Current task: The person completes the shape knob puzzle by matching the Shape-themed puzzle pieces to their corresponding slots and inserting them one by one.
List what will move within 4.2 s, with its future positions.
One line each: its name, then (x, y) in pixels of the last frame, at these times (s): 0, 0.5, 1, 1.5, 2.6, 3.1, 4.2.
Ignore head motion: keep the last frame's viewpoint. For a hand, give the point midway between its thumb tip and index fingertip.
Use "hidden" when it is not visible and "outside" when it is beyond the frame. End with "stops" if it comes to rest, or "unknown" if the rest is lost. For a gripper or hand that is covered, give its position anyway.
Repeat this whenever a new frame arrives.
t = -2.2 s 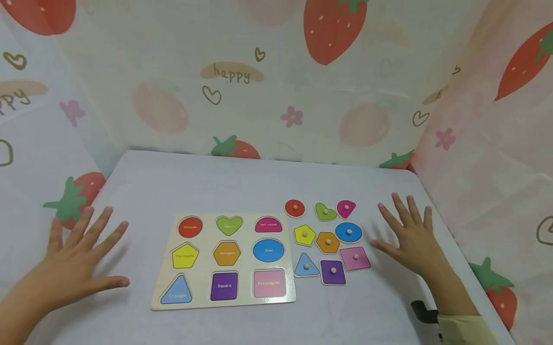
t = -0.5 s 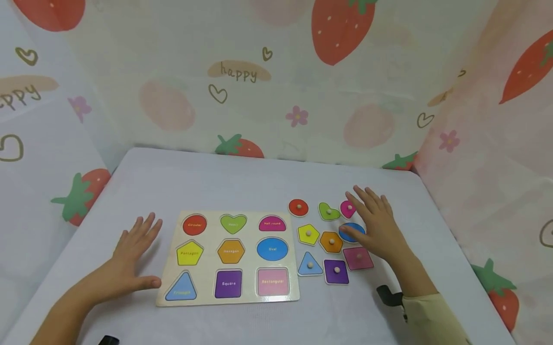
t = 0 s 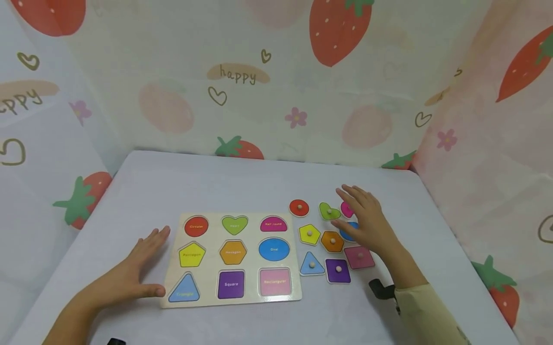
red circle puzzle piece: (299, 208) (299, 208) (299, 208) (299, 208) (300, 205) (282, 202) (218, 217)
left hand: (173, 254) (179, 265) (180, 269) stops
right hand: (327, 205) (314, 201) (301, 199) (293, 199) (294, 201) (277, 200) (219, 213)

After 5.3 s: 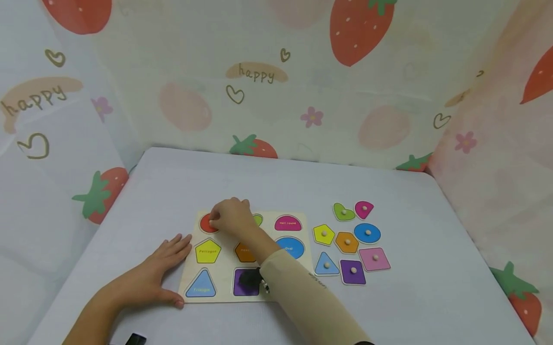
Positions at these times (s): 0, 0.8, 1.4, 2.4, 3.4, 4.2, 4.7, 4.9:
green heart puzzle piece: (343, 213) (343, 213) (343, 213) (343, 212) (338, 209) (321, 202) (309, 200) (300, 202)
right hand: (211, 217) (218, 219) (258, 222) (332, 200) (333, 205) (314, 199) (305, 197) (297, 198)

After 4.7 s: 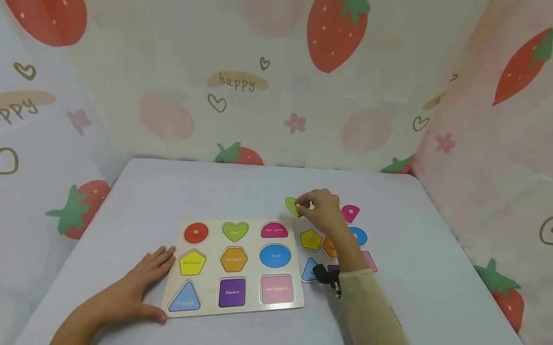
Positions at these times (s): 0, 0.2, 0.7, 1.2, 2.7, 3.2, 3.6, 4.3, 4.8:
green heart puzzle piece: (295, 206) (285, 208) (258, 212) (237, 222) (234, 232) stops
right hand: (291, 203) (283, 204) (258, 209) (239, 216) (233, 227) (244, 220) (277, 212) (326, 195) (342, 202)

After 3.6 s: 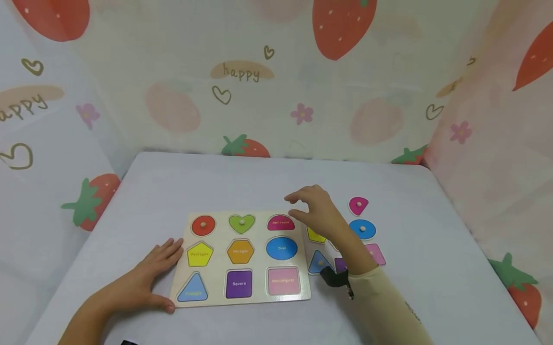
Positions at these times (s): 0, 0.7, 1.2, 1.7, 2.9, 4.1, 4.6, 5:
magenta semicircle puzzle piece: (358, 205) (358, 205) (358, 205) (357, 205) (358, 208) (318, 199) (288, 209) (281, 216)
right hand: (283, 204) (333, 187) (349, 194) (352, 202) (351, 202) (313, 198) (286, 207) (278, 211)

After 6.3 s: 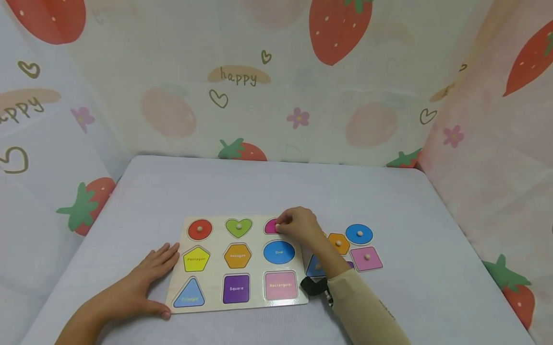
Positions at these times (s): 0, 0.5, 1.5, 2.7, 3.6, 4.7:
yellow pentagon puzzle piece: (314, 236) (314, 236) (314, 236) (312, 233) (266, 226) (204, 243)
right hand: (273, 222) (273, 221) (305, 222) (305, 227) (263, 220) (207, 236)

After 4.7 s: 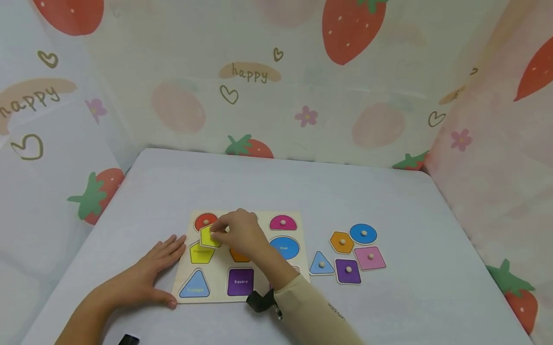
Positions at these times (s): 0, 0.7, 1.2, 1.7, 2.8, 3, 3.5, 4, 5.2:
yellow pentagon puzzle piece: (211, 236) (200, 253) stops
right hand: (213, 229) (200, 244) (200, 243) (200, 242) (229, 226) (250, 222) (302, 219) (328, 227) (333, 236)

